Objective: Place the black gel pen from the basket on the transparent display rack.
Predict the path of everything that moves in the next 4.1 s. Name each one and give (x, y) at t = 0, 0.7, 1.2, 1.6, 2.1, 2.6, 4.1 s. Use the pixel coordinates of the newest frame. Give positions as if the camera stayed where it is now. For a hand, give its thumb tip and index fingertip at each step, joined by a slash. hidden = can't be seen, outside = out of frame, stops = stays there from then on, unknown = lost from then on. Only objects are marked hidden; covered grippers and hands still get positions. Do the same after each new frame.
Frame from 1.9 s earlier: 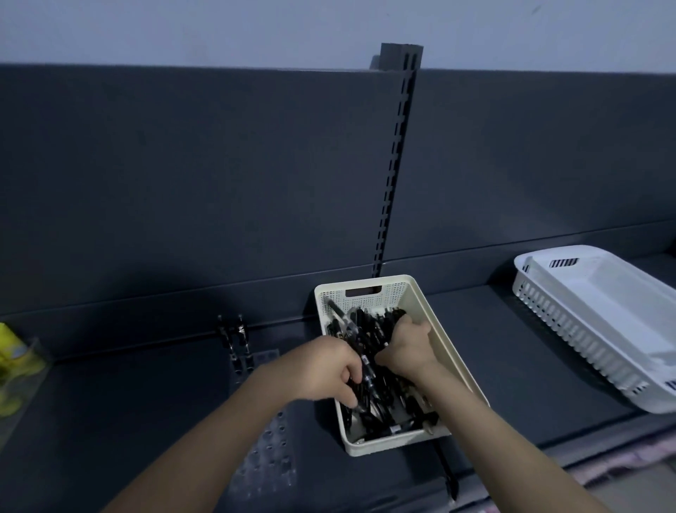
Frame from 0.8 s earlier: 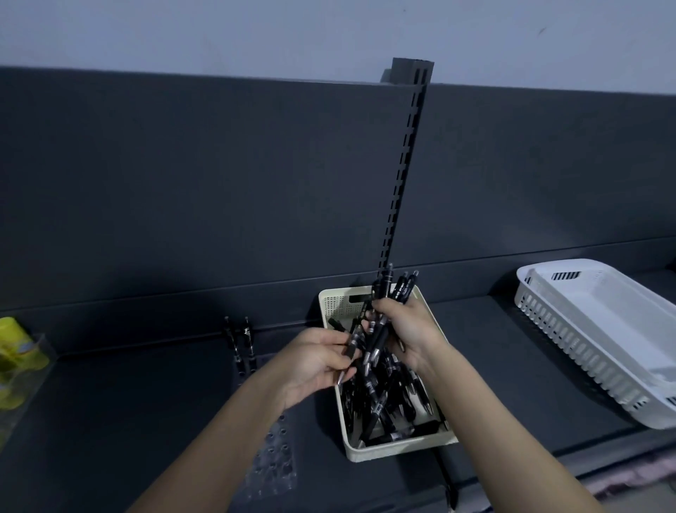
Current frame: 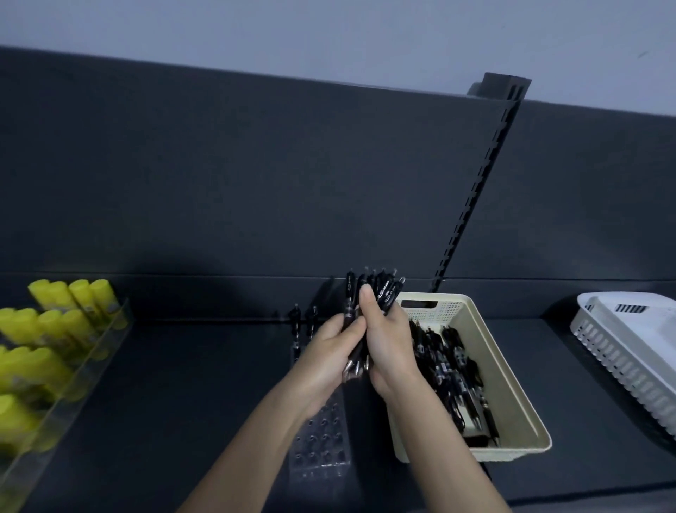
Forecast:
bunch of black gel pens: (367, 312) (286, 320) (235, 330) (235, 339) (240, 333) (293, 337) (256, 343)
black gel pen: hidden (317, 341) (325, 324) (312, 332) stops
black gel pen: hidden (313, 317) (259, 328) (260, 336) (267, 333) (322, 336) (332, 320)
left hand: (364, 315)/(379, 314) (297, 343)/(300, 335) (249, 352)/(248, 342) (250, 362)/(247, 352) (257, 358)/(255, 348) (303, 364)/(305, 352) (272, 361)/(269, 353)
right hand: (359, 288)/(350, 293) (319, 319)/(317, 322) (330, 323)/(332, 317) (319, 331)/(326, 328) (331, 332)/(337, 317) (317, 343)/(320, 346) (300, 342)/(299, 341)

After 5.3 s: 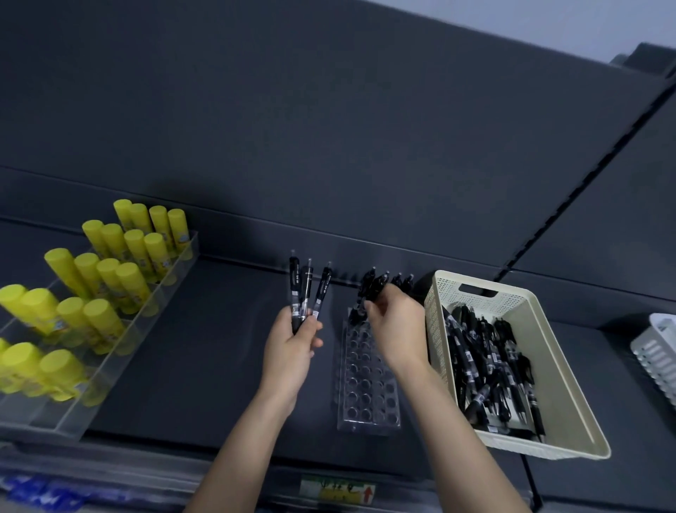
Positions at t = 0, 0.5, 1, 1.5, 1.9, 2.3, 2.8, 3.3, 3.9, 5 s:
bunch of black gel pens: (305, 297) (313, 301) (340, 301) (312, 300) (312, 302) (312, 300) hidden hidden hidden hidden
black gel pen: (319, 299) (327, 303) (354, 307) (393, 298) (377, 301) (374, 300) hidden hidden hidden hidden
black gel pen: hidden hidden hidden (319, 297) (322, 300) (324, 297) (383, 309) (394, 303) hidden hidden
black gel pen: hidden hidden hidden (307, 298) (305, 301) (302, 296) (339, 302) (322, 297) (370, 327) (399, 306)
left hand: (311, 315)/(317, 313) (316, 321)/(323, 317) (343, 320)/(354, 317) (316, 320)/(325, 312) (314, 321)/(322, 316) (312, 315)/(321, 313) (342, 320)/(353, 322) (318, 318)/(333, 322) (368, 344)/(371, 325) (363, 367)/(345, 321)
right hand: (371, 298)/(377, 305) (365, 305)/(370, 316) (358, 307)/(358, 311) (392, 295)/(394, 296) (376, 303)/(380, 308) (376, 307)/(377, 312) (389, 299)/(391, 317) (396, 302)/(400, 313) (377, 323)/(386, 324) (400, 307)/(407, 318)

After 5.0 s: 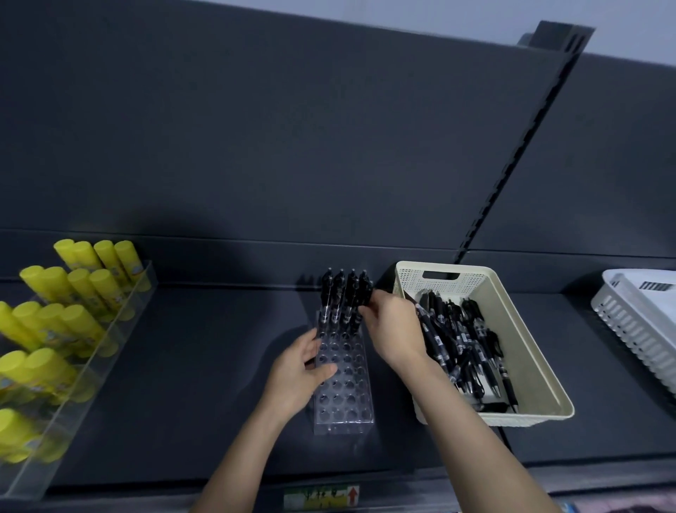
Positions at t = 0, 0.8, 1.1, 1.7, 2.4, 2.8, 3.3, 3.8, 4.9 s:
bunch of black gel pens: hidden hidden hidden hidden (434, 327) (442, 306) (448, 301) (436, 295) (262, 343)
black gel pen: hidden hidden hidden hidden hidden hidden hidden (457, 302) (351, 303)
black gel pen: hidden hidden hidden hidden hidden hidden (464, 280) (454, 274) (267, 302)
left hand: (335, 369)/(314, 327) (333, 365)/(311, 326) (350, 340)/(342, 309) (460, 332)/(446, 313) (447, 330)/(418, 291) (455, 304)/(448, 293) (456, 289)/(448, 269) (445, 285)/(441, 261) (263, 321)/(245, 301)
right hand: (363, 305)/(371, 314) (363, 312)/(369, 303) (415, 313)/(415, 306) (519, 315)/(506, 309) (514, 331)/(496, 316) (514, 326)/(497, 317) (462, 329)/(474, 332) (458, 312)/(459, 311) (346, 301)/(345, 304)

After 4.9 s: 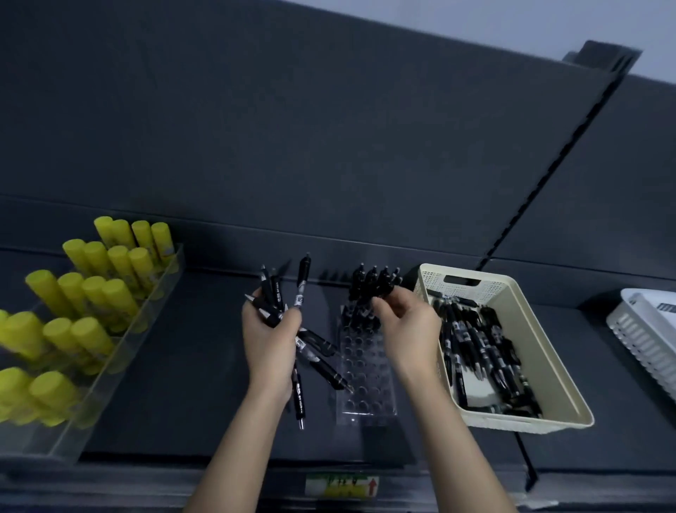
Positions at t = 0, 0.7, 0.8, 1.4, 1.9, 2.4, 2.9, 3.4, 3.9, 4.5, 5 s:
bunch of black gel pens: (293, 331) (290, 335) (288, 336) (295, 349) (294, 351) (297, 350) (307, 346) (311, 354) (310, 356) (309, 356) (315, 348)
black gel pen: (380, 299) (358, 308) (358, 308) hidden hidden hidden hidden hidden hidden hidden hidden
black gel pen: (300, 292) (302, 296) (301, 298) (317, 295) (398, 294) (367, 308) hidden hidden hidden hidden hidden
black gel pen: hidden hidden hidden hidden (295, 341) (294, 336) (303, 329) (349, 323) (400, 312) (383, 312) hidden
left hand: (294, 310)/(279, 289) (295, 312)/(286, 301) (295, 312)/(286, 298) (304, 319)/(306, 306) (294, 324)/(290, 321) (296, 314)/(292, 317) (307, 302)/(301, 303) (318, 303)/(311, 308) (303, 302)/(307, 318) (302, 302)/(304, 320) (307, 294)/(307, 305)
right hand: (375, 297)/(374, 300) (357, 305)/(362, 317) (357, 305)/(361, 316) (312, 293)/(316, 305) (391, 296)/(394, 303) (366, 315)/(372, 323) (331, 339)/(337, 348) (366, 337)/(363, 324) (411, 298)/(410, 291) (387, 304)/(388, 316) (361, 331)/(368, 338)

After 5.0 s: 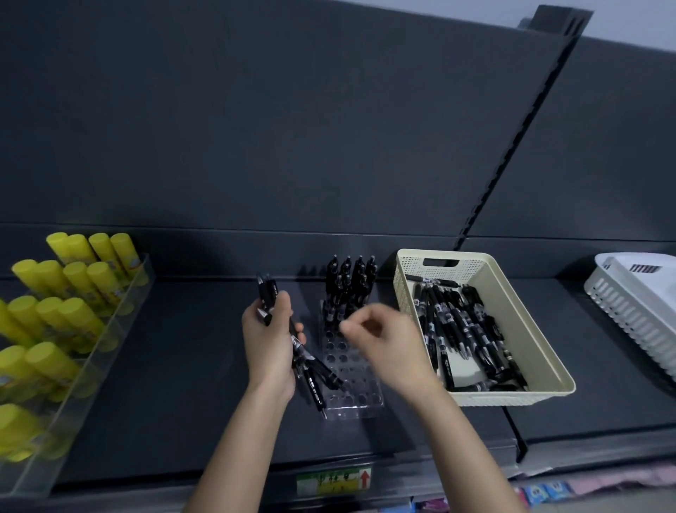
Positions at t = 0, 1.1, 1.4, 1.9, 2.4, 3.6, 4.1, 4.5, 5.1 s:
bunch of black gel pens: (295, 346) (283, 334) (282, 336) (286, 325) (271, 328) (280, 334) (283, 331) (298, 337) (283, 338)
black gel pen: (307, 356) (372, 300) (367, 301) hidden hidden hidden hidden hidden hidden
black gel pen: hidden (299, 360) (298, 368) (305, 359) (321, 312) (333, 311) (334, 312) hidden hidden
black gel pen: hidden hidden hidden hidden hidden (290, 328) (295, 330) (323, 325) (352, 310)
black gel pen: hidden hidden hidden hidden (267, 305) (279, 312) (283, 308) (309, 315) (290, 318)
black gel pen: hidden hidden hidden hidden (265, 334) (267, 348) (271, 342) (288, 346) (276, 351)
left hand: (281, 292)/(283, 303) (271, 292)/(276, 302) (277, 295)/(278, 307) (280, 285)/(284, 295) (282, 307)/(283, 311) (287, 323)/(293, 319) (292, 319)/(296, 316) (318, 331)/(323, 322) (294, 322)/(303, 318)
right hand: (340, 323)/(347, 330) (372, 288)/(375, 289) (368, 295)/(371, 295) (305, 369)/(308, 359) (339, 299)/(354, 307) (329, 313)/(346, 326) (333, 317)/(335, 317) (319, 322)/(328, 334) (348, 298)/(358, 308)

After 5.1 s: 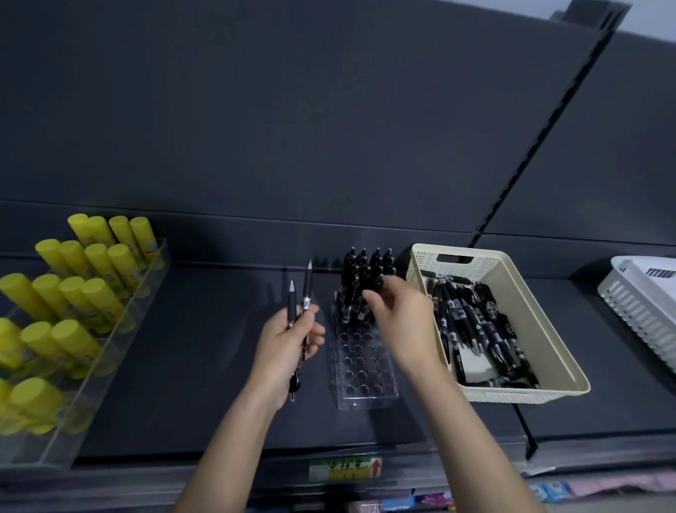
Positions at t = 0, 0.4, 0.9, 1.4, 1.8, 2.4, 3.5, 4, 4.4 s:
black gel pen: (306, 307) (311, 307) (322, 295) (392, 293) (393, 288) (380, 299) hidden hidden hidden
black gel pen: (292, 338) (294, 339) (307, 328) (294, 333) (305, 322) (311, 320) (415, 296) (391, 303) (387, 307)
left hand: (311, 311)/(320, 307) (315, 310)/(326, 309) (328, 302)/(335, 295) (294, 293)/(316, 313) (298, 296)/(312, 312) (303, 309)/(294, 308) (359, 358)/(331, 307) (357, 363)/(334, 312) (358, 356)/(336, 308)
right hand: (365, 290)/(374, 299) (362, 296)/(376, 313) (333, 337)/(340, 332) (415, 282)/(417, 268) (409, 281)/(410, 266) (379, 303)/(378, 300) (425, 280)/(432, 283) (391, 293)/(397, 286) (384, 296)/(388, 291)

